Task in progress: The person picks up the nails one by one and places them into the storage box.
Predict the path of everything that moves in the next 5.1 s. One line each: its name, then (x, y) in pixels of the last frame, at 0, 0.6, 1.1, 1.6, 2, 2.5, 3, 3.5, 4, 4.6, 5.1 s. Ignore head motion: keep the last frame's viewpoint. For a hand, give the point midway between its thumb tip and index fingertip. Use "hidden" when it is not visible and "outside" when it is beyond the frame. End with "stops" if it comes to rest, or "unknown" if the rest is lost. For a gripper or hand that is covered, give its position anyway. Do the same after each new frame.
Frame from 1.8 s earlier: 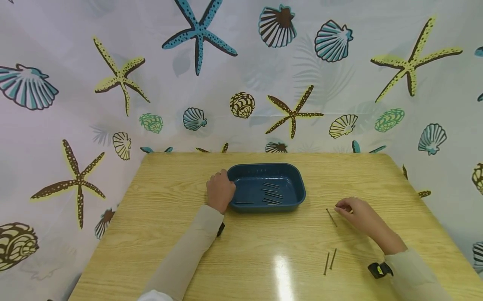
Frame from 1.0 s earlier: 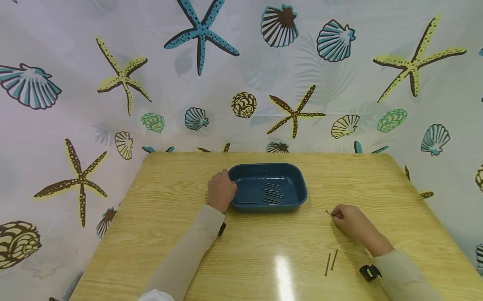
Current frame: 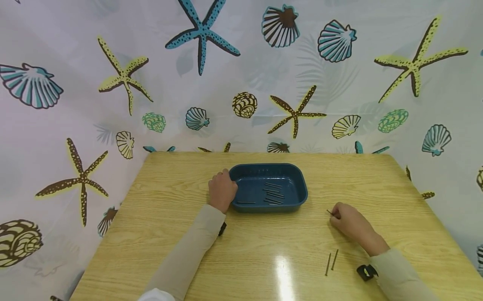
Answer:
dark metal nail: (331, 214) (330, 196) (316, 186) (293, 184) (280, 186) (272, 192) (269, 193) (269, 194) (269, 194) hidden hidden
right hand: (328, 214) (327, 196) (314, 188) (293, 185) (281, 186) (276, 192) (273, 193) (273, 194) (273, 194) (275, 189) (297, 194)

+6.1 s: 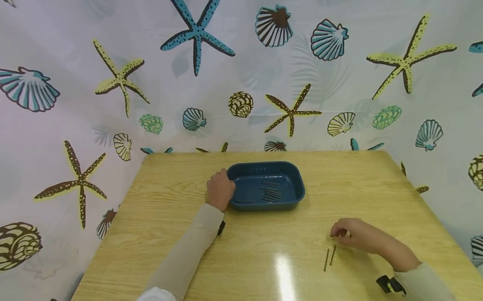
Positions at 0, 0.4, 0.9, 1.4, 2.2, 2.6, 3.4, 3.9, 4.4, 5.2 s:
dark metal nail: (333, 255) (333, 255) (332, 259) (331, 256) (326, 230) (320, 212) (292, 188) (267, 190) (251, 193) (242, 198)
dark metal nail: (326, 260) (326, 260) (326, 260) (326, 260) (307, 222) (313, 214) (321, 212) stops
right hand: (330, 234) (329, 247) (330, 251) (331, 250) (327, 226) (322, 210) (293, 189) (269, 188) (254, 192) (245, 194)

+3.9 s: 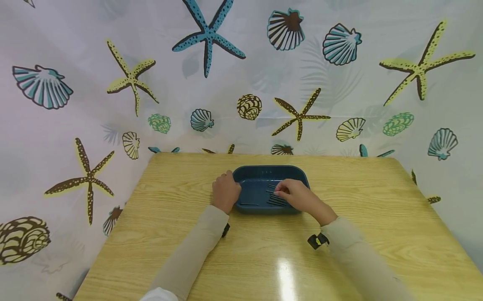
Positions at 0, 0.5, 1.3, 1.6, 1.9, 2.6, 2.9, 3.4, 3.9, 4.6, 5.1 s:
dark metal nail: (273, 193) (257, 196) (248, 200) stops
right hand: (276, 192) (260, 195) (251, 197) (250, 198) (251, 198) (251, 192) (257, 192) (293, 192) (323, 204) (329, 217) (331, 218)

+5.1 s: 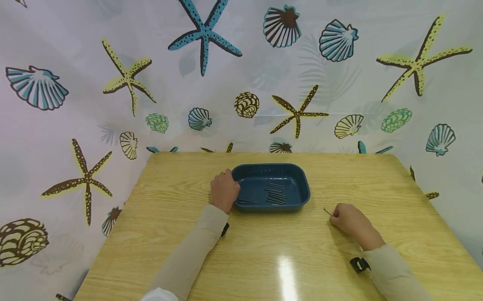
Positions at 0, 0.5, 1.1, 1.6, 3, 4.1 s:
dark metal nail: (330, 214) (331, 210) (333, 205) (332, 200) (287, 186) (252, 194)
right hand: (330, 216) (331, 212) (332, 206) (332, 202) (289, 187) (255, 192)

